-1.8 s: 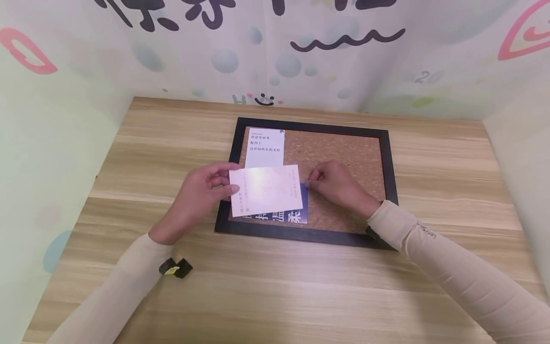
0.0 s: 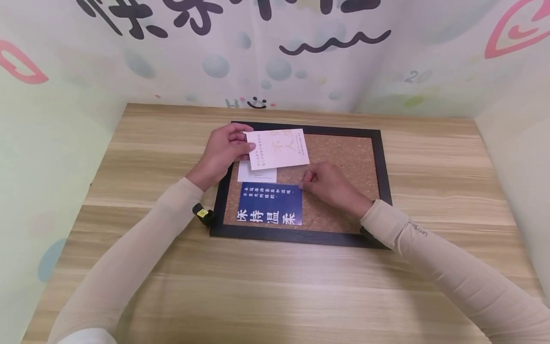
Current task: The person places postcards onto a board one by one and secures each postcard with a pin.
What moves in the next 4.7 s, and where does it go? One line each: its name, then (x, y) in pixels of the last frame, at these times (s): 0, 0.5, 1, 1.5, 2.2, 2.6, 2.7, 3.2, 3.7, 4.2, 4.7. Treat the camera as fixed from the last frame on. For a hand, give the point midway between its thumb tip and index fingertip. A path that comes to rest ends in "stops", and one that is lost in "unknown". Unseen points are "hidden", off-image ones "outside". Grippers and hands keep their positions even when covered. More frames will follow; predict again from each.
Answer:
pale pink postcard: (278, 149) (287, 148) (289, 145) (305, 147) (309, 151) stops
left hand: (253, 138) (263, 136) (265, 133) (281, 136) (287, 137) (288, 144) (288, 148) (287, 160) (287, 161) (287, 157) (287, 155)
right hand: (301, 187) (301, 187) (301, 187) (301, 187) (301, 186) (301, 187) (301, 187) (302, 186) (302, 186) (368, 196) (417, 225)

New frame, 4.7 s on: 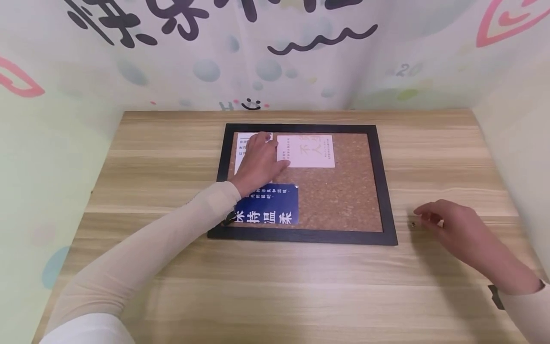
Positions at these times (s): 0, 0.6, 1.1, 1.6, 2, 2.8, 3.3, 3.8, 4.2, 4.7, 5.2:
small metal pushpin: (412, 225) (412, 225) (410, 226) hidden hidden (386, 189) (357, 170) (344, 157) (342, 149) (340, 145) (336, 143)
right hand: (416, 219) (410, 227) (410, 229) (416, 223) (418, 218) (387, 190) (357, 171) (346, 156) (343, 149) (341, 145) (336, 144)

